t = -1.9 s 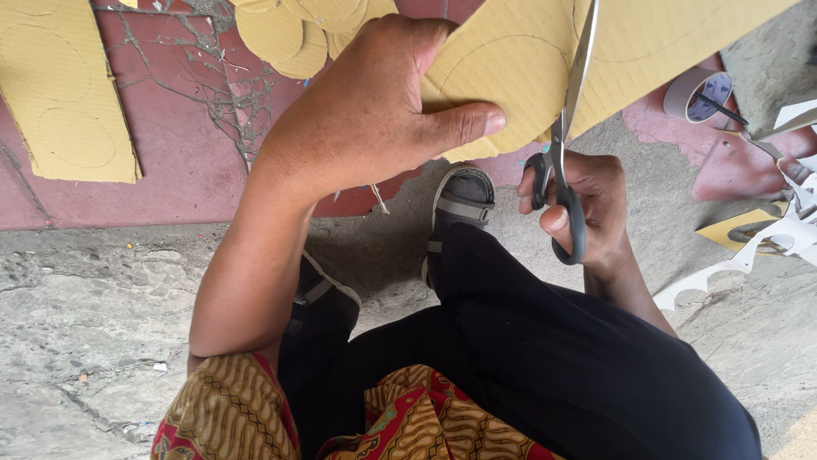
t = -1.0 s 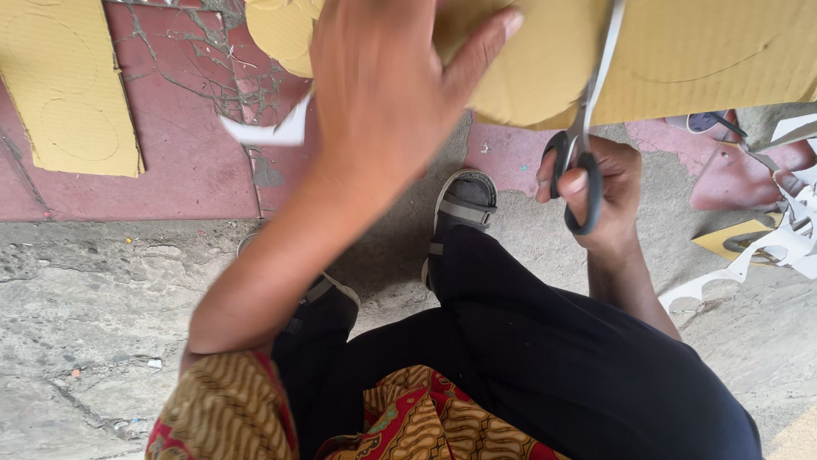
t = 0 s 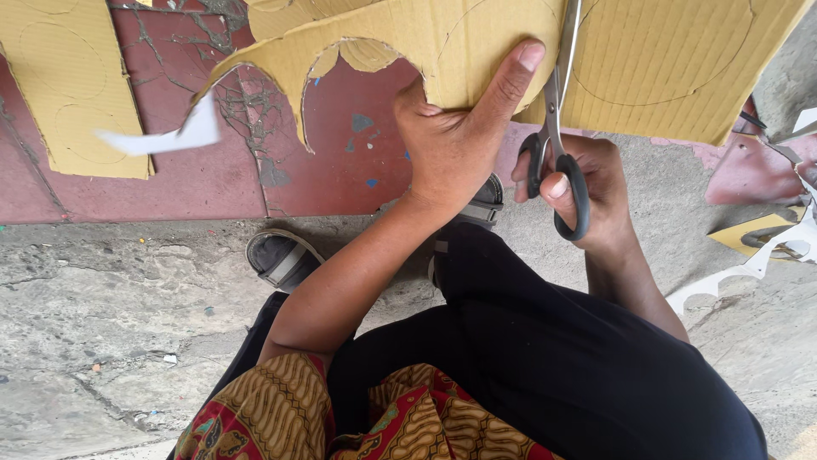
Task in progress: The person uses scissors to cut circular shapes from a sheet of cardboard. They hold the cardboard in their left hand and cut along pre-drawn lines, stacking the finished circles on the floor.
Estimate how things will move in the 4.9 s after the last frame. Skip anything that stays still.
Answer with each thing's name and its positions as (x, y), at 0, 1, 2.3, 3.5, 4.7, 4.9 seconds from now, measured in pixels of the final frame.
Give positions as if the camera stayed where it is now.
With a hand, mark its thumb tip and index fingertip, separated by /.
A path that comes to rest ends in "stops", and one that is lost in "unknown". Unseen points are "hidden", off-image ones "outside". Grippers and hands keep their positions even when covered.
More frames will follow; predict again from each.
black-handled scissors: (553, 118) (562, 106) (566, 104) (552, 115) (559, 116) (561, 121)
cardboard sheet with circular cutouts: (549, 57) (568, 52) (575, 45) (580, 63) (464, 5) (464, 5)
round cardboard cutout: hidden hidden hidden (496, 46) (506, 55) (514, 66)
left hand: (527, 61)/(519, 59) (534, 63)/(529, 51) (540, 48)/(538, 40) (540, 35)/(535, 40) (536, 39)/(535, 21) (541, 63)/(534, 50)
right hand: (552, 191)/(524, 181) (599, 177)/(543, 164) (538, 159)/(542, 153) (518, 172)/(526, 160) (527, 178)/(533, 166) (545, 193)/(530, 171)

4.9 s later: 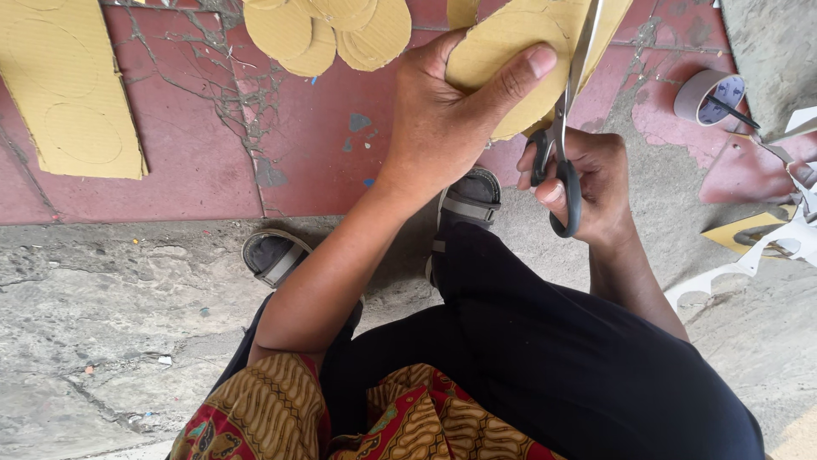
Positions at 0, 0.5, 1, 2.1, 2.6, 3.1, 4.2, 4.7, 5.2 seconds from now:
black-handled scissors: (560, 121) (563, 126) (556, 130) (573, 123) (577, 124) (568, 128) (632, 111) (624, 98) (628, 101)
cardboard sheet with circular cutouts: (462, 11) (462, 11) (462, 11) (462, 11) (462, 11) (462, 11) (462, 11) (462, 11) (419, 77)
round cardboard cutout: (514, 66) (507, 72) (510, 79) (527, 80) (534, 82) (522, 87) (461, 58) hidden hidden
narrow curved cardboard scrap: hidden (612, 36) (615, 51) (709, 74) (721, 72) (707, 105) (550, 23) hidden hidden
left hand: (542, 65)/(535, 51) (541, 80)/(534, 55) (540, 87)/(524, 64) (555, 78)/(555, 56) (554, 83)/(555, 44) (546, 92)/(538, 64) (487, 60)/(481, 29) (457, 50)/outside (488, 59)/(492, 45)
right hand: (545, 194)/(529, 171) (542, 202)/(536, 171) (535, 206)/(531, 181) (567, 209)/(539, 173) (606, 212)/(536, 185) (551, 198)/(541, 179) (619, 152)/(606, 150) (604, 129)/(577, 140) (601, 123)/(581, 134)

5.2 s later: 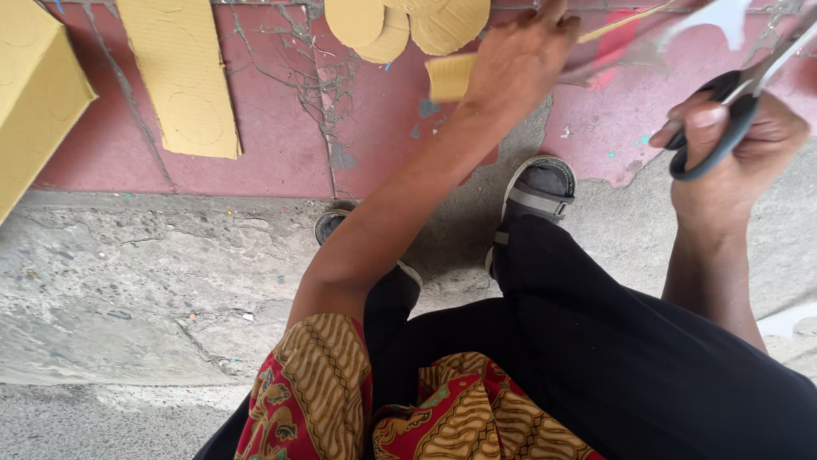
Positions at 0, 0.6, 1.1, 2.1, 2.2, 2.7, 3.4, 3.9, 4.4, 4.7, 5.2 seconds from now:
black-handled scissors: (747, 87) (699, 95) (768, 82) (746, 92) (678, 138) (596, 129) (616, 108) (612, 114) (631, 109) (652, 103) (671, 96)
cardboard sheet with circular cutouts: (492, 66) (525, 146) (576, 74) hidden hidden outside hidden hidden hidden hidden hidden
left hand: (574, 40)/(580, 24) (596, 99)/(568, 98) outside/(489, 19) outside/(598, 5) outside (513, 37)/(544, 32) (562, 58)/(593, 61) (587, 40)/(577, 28) (604, 50)/(597, 43) (621, 44)/(617, 40) (635, 55)/(635, 51)
right hand: (706, 113)/(679, 125) (627, 123)/(675, 96) (680, 105)/(749, 79) (680, 169)/(677, 148) (654, 208)/(640, 183) (576, 198)/(569, 169) (597, 183)/(588, 170) (595, 198)/(579, 172) (610, 188)/(593, 170) (632, 192)/(596, 158) (674, 189)/(609, 158)

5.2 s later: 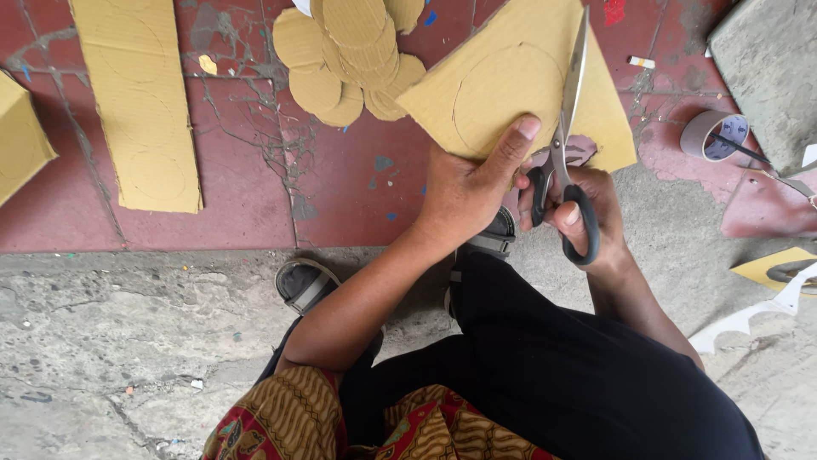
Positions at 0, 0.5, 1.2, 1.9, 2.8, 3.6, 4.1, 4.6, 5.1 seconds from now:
black-handled scissors: (559, 151) (564, 143) (571, 153) (576, 166) (576, 178) (579, 173) (576, 186) (572, 194) (574, 194)
cardboard sheet with circular cutouts: (523, 83) (528, 81) (523, 88) (530, 108) (531, 123) (540, 114) (534, 136) (526, 145) (533, 145)
left hand: (527, 122)/(530, 120) (530, 126)/(532, 125) (529, 140)/(527, 149) (528, 167)/(523, 151) (518, 190)/(503, 182) (529, 134)/(506, 95) (524, 170)/(495, 133) (517, 180)/(500, 139) (521, 183)/(500, 137)
right hand: (570, 218)/(527, 200) (593, 213)/(554, 213) (563, 217)/(551, 215) (582, 237)/(548, 220) (580, 257)/(553, 226) (586, 248)/(566, 229) (580, 266)/(559, 226) (567, 267)/(550, 231) (597, 273)/(551, 236)

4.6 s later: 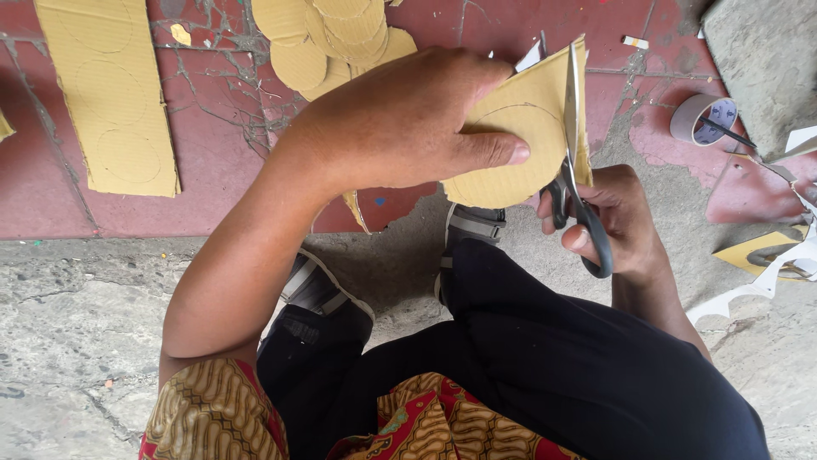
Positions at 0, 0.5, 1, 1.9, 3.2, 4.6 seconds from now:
black-handled scissors: (569, 172) (572, 171) (568, 166) (619, 107) (562, 132) (578, 157)
cardboard sheet with circular cutouts: (526, 118) (533, 118) (524, 107) outside (470, 32) (521, 63)
left hand: (516, 154)/(498, 112) (521, 157)/(498, 110) (517, 145)/(490, 104) (489, 97)/(477, 119) (540, 83)/(528, 70) (555, 141)/(547, 117)
right hand: (565, 247)/(546, 212) (597, 252)/(548, 216) (584, 248)/(550, 215) (621, 191)/(559, 173) (536, 211)/(540, 195) (572, 246)/(552, 193)

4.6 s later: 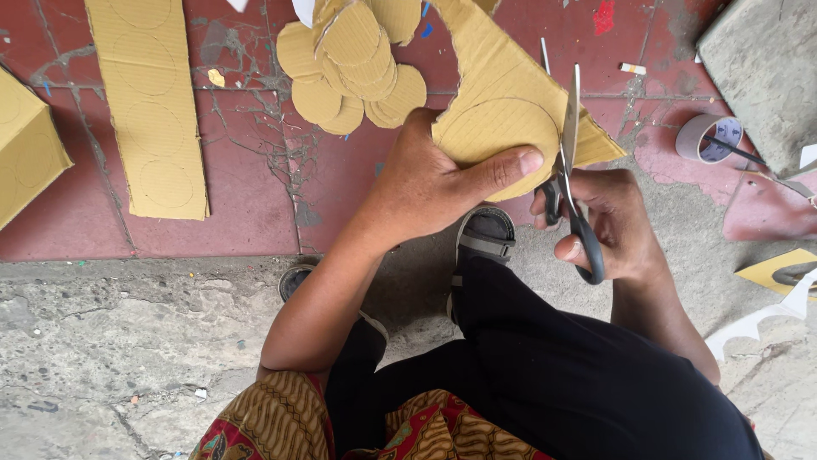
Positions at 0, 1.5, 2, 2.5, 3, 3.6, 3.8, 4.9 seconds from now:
black-handled scissors: (563, 176) (542, 170) (520, 153) (529, 151) (533, 157) (536, 155) stops
cardboard sheet with circular cutouts: (498, 96) (503, 89) (503, 54) (512, 55) (519, 60) (523, 57) (526, 53) (529, 54)
left hand: (531, 162)/(526, 141) (510, 136)/(511, 118) (509, 113)/(509, 112) (520, 110)/(519, 109) (524, 111)/(525, 107) (526, 106)/(527, 106) stops
right hand: (558, 257)/(543, 210) (536, 239)/(527, 212) (521, 211)/(508, 201) (528, 211)/(510, 199) (529, 210)/(514, 199) stops

